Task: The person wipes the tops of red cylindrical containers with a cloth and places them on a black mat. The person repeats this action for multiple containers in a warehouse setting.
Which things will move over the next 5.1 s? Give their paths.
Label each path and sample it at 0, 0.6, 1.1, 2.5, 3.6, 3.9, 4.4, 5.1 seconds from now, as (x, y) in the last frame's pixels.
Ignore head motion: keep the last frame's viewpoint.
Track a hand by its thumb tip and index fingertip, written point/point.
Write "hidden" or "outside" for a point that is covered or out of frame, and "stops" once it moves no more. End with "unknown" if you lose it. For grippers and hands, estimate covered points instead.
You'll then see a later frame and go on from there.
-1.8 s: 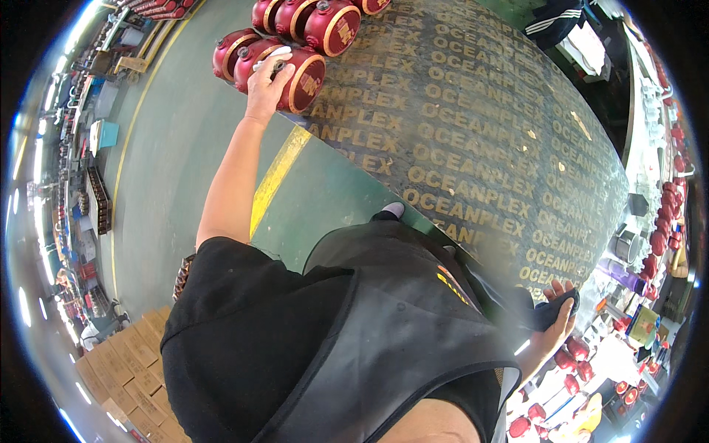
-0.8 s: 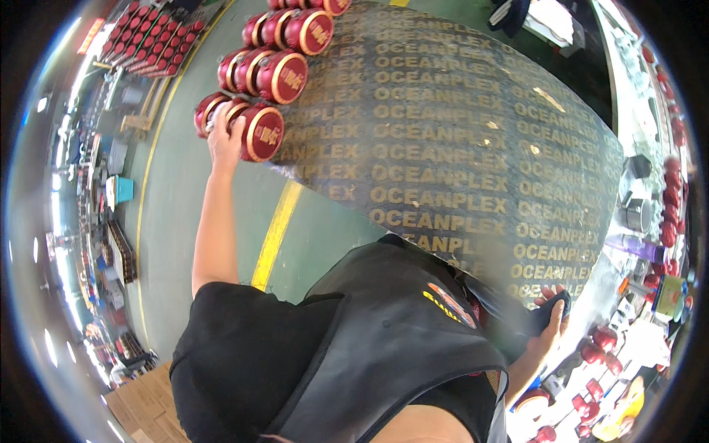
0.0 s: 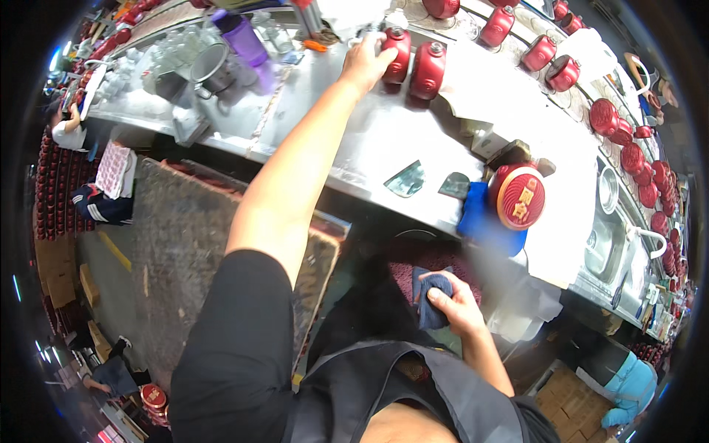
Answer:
red round bottle with gold rim: (394, 56) (376, 67) (339, 231) (148, 383) (150, 391) stops
red round bottle with gold rim: (428, 70) (428, 70) (428, 70) (428, 70) (428, 70) (428, 70) (425, 73) (381, 151)
dark blue cloth: (432, 299) (448, 264) (394, 274) (319, 342) (325, 360) (365, 344) (452, 306) (445, 274)
left hand: (397, 50)/(384, 38) (346, 45)/(347, 40) (251, 245)/(269, 210) (134, 387)/(133, 386) (116, 366)/(113, 364) (146, 224)/(150, 207) (443, 52)/(428, 41) (315, 121)/(338, 110)
right hand: (428, 293)/(422, 281) (451, 259)/(447, 239) (388, 263)/(395, 213) (285, 326)/(296, 304) (309, 346)/(313, 340) (359, 333)/(358, 326) (457, 297)/(451, 295) (451, 264)/(458, 229)

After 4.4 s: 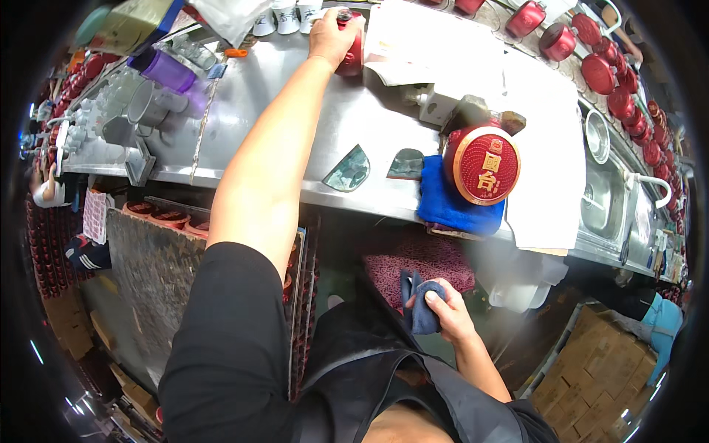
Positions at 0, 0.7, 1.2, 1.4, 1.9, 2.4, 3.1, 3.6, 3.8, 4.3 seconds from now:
red round bottle with gold rim: (350, 47) (275, 161) (244, 359) (229, 384) (194, 437) (194, 431) stops
dark blue cloth: (423, 305) (394, 280) (304, 373) (280, 396) (278, 377) (268, 386) (295, 391) (335, 389) (346, 399) (475, 378)
left hand: (362, 19)/(345, 12) (187, 155)/(211, 132) (181, 408)/(176, 375) (179, 427)/(174, 408) outside/(182, 442) (185, 436)/(182, 436) (184, 437)/(183, 437) (171, 442)/(167, 442) (149, 410)/(145, 403) (455, 113)/(445, 108)
right hand: (427, 294)/(422, 291) (394, 271)/(403, 223) (275, 351)/(275, 324) (252, 389)/(253, 362) (257, 382)/(255, 349) (248, 388)/(246, 362) (270, 391)/(271, 365) (320, 388)/(318, 368) (347, 394)/(345, 377) (484, 371)/(483, 358)

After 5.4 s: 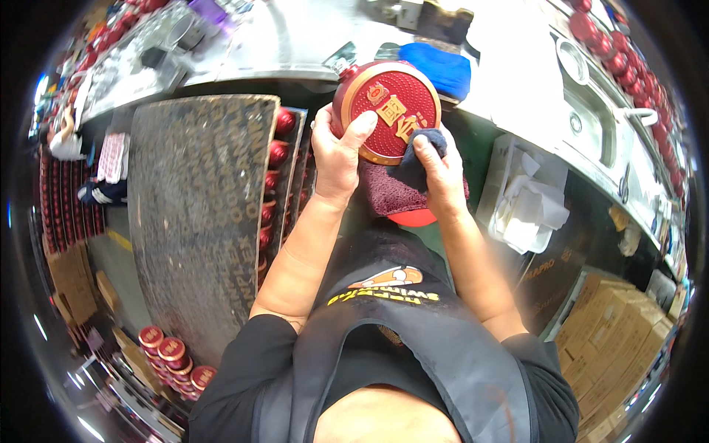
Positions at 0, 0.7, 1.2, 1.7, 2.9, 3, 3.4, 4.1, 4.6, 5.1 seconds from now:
red round bottle with gold rim: (387, 111) (185, 313) (199, 365) (200, 363) (200, 369) (200, 369) (200, 369) hidden hidden hidden
dark blue cloth: (419, 158) (260, 268) (248, 271) (262, 267) (257, 217) (226, 198) stops
red stool with patterned maroon cushion: (408, 190) (408, 190) (408, 190) (408, 190) (408, 190) (408, 190) (408, 190) (402, 183) (386, 191) (416, 183)
left hand: (372, 115)/(355, 101) (189, 327)/(183, 324) (199, 362)/(202, 378) (202, 361)/(203, 378) (230, 219)/(215, 204) (215, 202)/(195, 191) (344, 205)/(329, 182) (406, 214)/(407, 216) (390, 218)/(395, 222) (431, 202)/(428, 207)
right hand: (418, 137)/(424, 116) (226, 254)/(227, 234) (210, 261)/(216, 241) (225, 253)/(234, 236) (423, 216)/(421, 192) (452, 232)/(451, 219) (475, 252)/(474, 249) (552, 249)/(550, 248) (537, 262)/(537, 260) (530, 274)/(529, 274)

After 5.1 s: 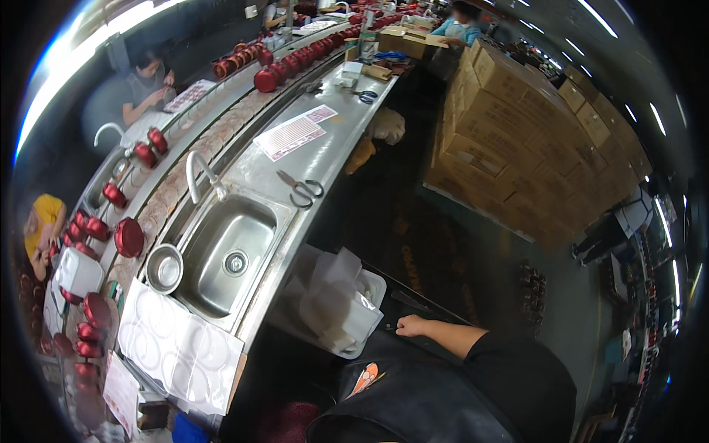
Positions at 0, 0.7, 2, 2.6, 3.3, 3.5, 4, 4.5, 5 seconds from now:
red stool with patterned maroon cushion: (294, 422) (290, 431) stops
wooden frame with stack of decal sheets: hidden hidden (197, 336) (197, 336) (197, 336) (197, 336) (192, 333) (201, 347) (208, 356)
left hand: (313, 411)/(318, 414) (319, 429)/(322, 432) outside (329, 424)/(330, 424) (240, 405)/(240, 403) (226, 394)/(226, 392) (191, 345)/(191, 347) (206, 354)/(206, 353) (215, 367)/(215, 364)
right hand: (396, 334)/(399, 329) (451, 383)/(454, 378) (442, 358)/(441, 355) (378, 342)/(376, 340) (207, 310)/(211, 311) (199, 319)/(198, 316) (191, 320)/(190, 322) (212, 350)/(202, 344) (211, 340)/(209, 335)

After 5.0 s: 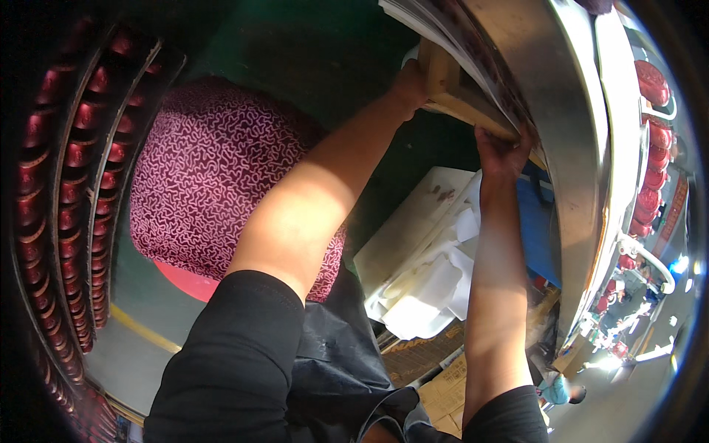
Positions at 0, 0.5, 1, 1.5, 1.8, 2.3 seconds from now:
wooden frame with stack of decal sheets: (465, 72) (403, 83) (342, 186) (411, 233) (423, 236) (423, 233)
bare wooden frame: hidden hidden hidden (249, 71) (282, 76) (260, 54)
left hand: (442, 73)/(431, 68) (365, 40)/(365, 39) (220, 45)/(229, 44) (197, 84)/(206, 88) (207, 35)/(207, 49) unknown
right hand: (524, 124)/(512, 111) (516, 148)/(505, 131) (443, 230)/(442, 206) (408, 318)/(413, 297) (413, 299)/(418, 285) (412, 294)/(419, 294)

